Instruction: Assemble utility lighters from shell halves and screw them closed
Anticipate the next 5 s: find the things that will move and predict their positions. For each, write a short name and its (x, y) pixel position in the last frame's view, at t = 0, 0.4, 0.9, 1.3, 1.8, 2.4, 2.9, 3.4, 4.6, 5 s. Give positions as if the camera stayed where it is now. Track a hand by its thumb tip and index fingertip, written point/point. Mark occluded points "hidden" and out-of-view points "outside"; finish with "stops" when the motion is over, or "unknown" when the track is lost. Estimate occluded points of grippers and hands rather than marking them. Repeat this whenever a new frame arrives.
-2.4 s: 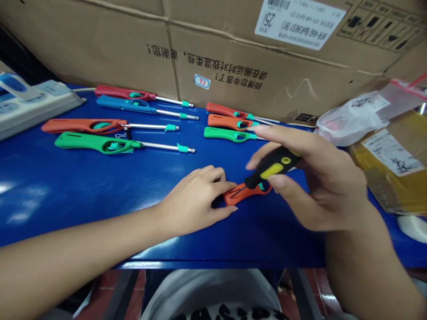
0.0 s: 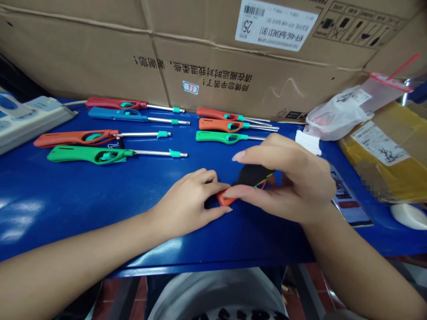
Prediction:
black and yellow screwdriver: (254, 176) (254, 186) (249, 170) (245, 171) (243, 185) (240, 173) (292, 152) (259, 159) (253, 168) (266, 155)
orange utility lighter: (228, 196) (231, 193) (240, 191) (239, 193) (228, 197) (240, 191) (244, 187) (240, 191) (233, 113) (235, 112)
left hand: (230, 206)/(230, 192) (228, 204)/(231, 192) (229, 205)/(229, 193) (229, 205)/(231, 194) (230, 204)/(227, 196) (230, 205)/(226, 197) (218, 200)/(223, 190) (213, 193)/(219, 184) (215, 115)/(214, 106) unknown
right hand: (229, 190)/(232, 162) (230, 196)/(230, 171) (247, 177)/(223, 131) (245, 181)/(214, 140) (236, 190)/(215, 168) (247, 177)/(219, 155) (292, 156)/(318, 117) (259, 162)/(257, 156) (256, 176)/(250, 167) (280, 159)/(271, 157)

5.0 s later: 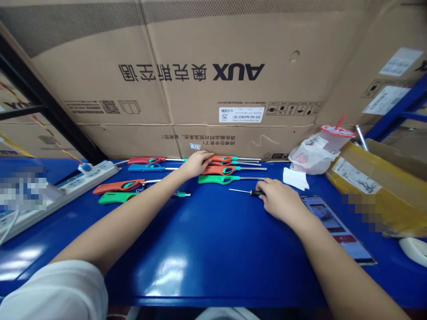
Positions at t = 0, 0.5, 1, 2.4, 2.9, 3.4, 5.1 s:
black and yellow screwdriver: (254, 192) (259, 190) (262, 187) hidden hidden hidden (258, 184)
orange utility lighter: (223, 170) (223, 170) (228, 169) (232, 170) (233, 171) (234, 168) hidden
green utility lighter: (219, 180) (219, 180) (223, 178) (230, 176) (230, 174) (231, 172) hidden
right hand: (265, 195)/(259, 193) (269, 193)/(262, 189) (272, 193)/(265, 187) unknown

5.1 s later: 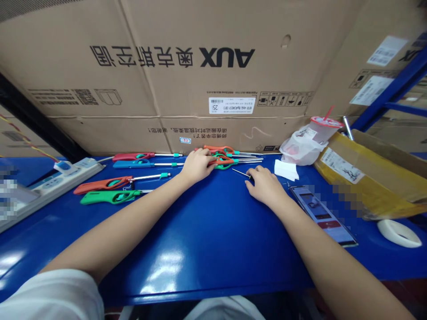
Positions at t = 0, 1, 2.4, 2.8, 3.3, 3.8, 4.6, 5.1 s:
green lighter shell half: (110, 196) (110, 196) (122, 200) (148, 199) (201, 207) (208, 200) (202, 211) (206, 233)
metal lighter nozzle tube with wires: (148, 191) (148, 191) (166, 191) (209, 201) (231, 202) (236, 214) (236, 214) (242, 214)
teal plastic trigger: hidden hidden hidden hidden (206, 210) (220, 218) stops
right hand: (248, 181)/(247, 176) (251, 181)/(248, 176) (263, 183)/(254, 178) (256, 181)/(249, 173) (224, 213)/(222, 203) (227, 204)/(229, 206) (236, 200)/(231, 200) (239, 215)/(235, 212)

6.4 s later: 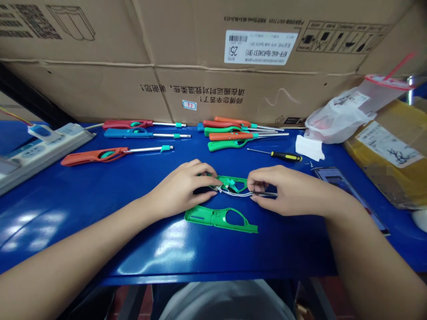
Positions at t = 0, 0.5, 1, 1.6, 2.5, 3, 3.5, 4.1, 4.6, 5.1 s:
green lighter shell half: (221, 219) (221, 219) (221, 219) (221, 219) (221, 219) (221, 219) (221, 219) (222, 213) (223, 202) (224, 201)
green lighter shell half: (225, 183) (224, 181) (224, 181) (224, 181) (220, 182) (222, 182) (222, 177) (225, 174) stops
metal lighter nozzle tube with wires: (266, 194) (264, 196) (251, 195) (259, 198) (248, 201) (248, 201) (249, 202) (269, 198) (264, 206) (265, 205)
small clear gas tank: (215, 188) (213, 190) (220, 193) (206, 190) (212, 169) (202, 167) stops
teal plastic trigger: (232, 185) (232, 185) hidden hidden (236, 176) (251, 180) stops
left hand: (216, 192)/(222, 186) (218, 194)/(221, 187) (222, 200)/(230, 194) (216, 194)/(221, 194) (215, 187)/(218, 175) (212, 183)/(218, 176) (215, 183)/(218, 173) (216, 224)/(213, 213) (224, 212)/(227, 199) (222, 210)/(227, 197)
right hand: (257, 196)/(259, 197) (251, 203)/(254, 196) (230, 195)/(232, 194) (234, 199)/(239, 204) (237, 179)/(240, 181) (254, 180)/(253, 180) (244, 193)/(244, 197) (268, 203)/(264, 200) (268, 208)/(262, 207) (270, 205)/(262, 208)

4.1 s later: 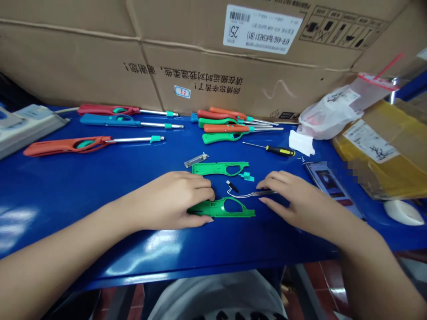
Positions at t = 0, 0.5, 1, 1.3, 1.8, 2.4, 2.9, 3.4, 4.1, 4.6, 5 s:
green lighter shell half: (219, 208) (220, 196) (220, 196) (220, 196) (219, 196) (217, 194) stops
metal lighter nozzle tube with wires: (264, 192) (260, 199) (260, 199) (261, 198) (258, 198) (252, 198) (248, 191) (247, 195) (241, 197) (240, 197) (237, 196)
left hand: (212, 219)/(209, 208) (220, 206)/(222, 193) (218, 204)/(223, 191) (218, 204)/(223, 191) (217, 203)/(222, 190) (217, 202)/(220, 192) (216, 201)/(220, 191) (218, 202)/(221, 191) (218, 201)/(221, 187) stops
right hand: (264, 197)/(259, 193) (265, 201)/(259, 200) (266, 199)/(257, 202) (263, 197)/(258, 200) (265, 197)/(257, 202) (234, 195)/(233, 197) (234, 188)/(227, 185) (237, 184)/(226, 184) (238, 187)/(224, 191) (236, 188)/(223, 189) (234, 188)/(223, 189)

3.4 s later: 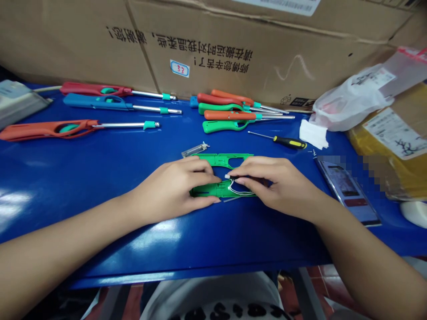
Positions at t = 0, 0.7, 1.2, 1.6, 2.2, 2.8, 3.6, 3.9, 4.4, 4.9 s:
green lighter shell half: (216, 189) (215, 189) (214, 188) (213, 189) (216, 189) (226, 187) (228, 189) (225, 188) (217, 186) (217, 191)
metal lighter nozzle tube with wires: (251, 192) (244, 194) (243, 193) (240, 193) (260, 191) stops
teal plastic trigger: hidden hidden hidden hidden (248, 168) (249, 163) (237, 184) (233, 184) (230, 184) (232, 187)
left hand: (217, 198)/(221, 186) (218, 198)/(221, 182) (217, 198)/(221, 181) (217, 198)/(220, 181) (217, 198)/(223, 181) (226, 186)/(233, 180) (229, 184)/(229, 183) (226, 182)/(227, 183) (225, 197)/(224, 182) (225, 196)/(225, 186)
right hand: (241, 179)/(227, 179) (240, 183)/(224, 186) (239, 183)/(224, 184) (236, 184)/(224, 184) (246, 170)/(234, 165) (252, 162)/(249, 162) (244, 187)/(242, 180) (238, 181)/(237, 182) (233, 181)/(230, 181) (235, 180)/(231, 185)

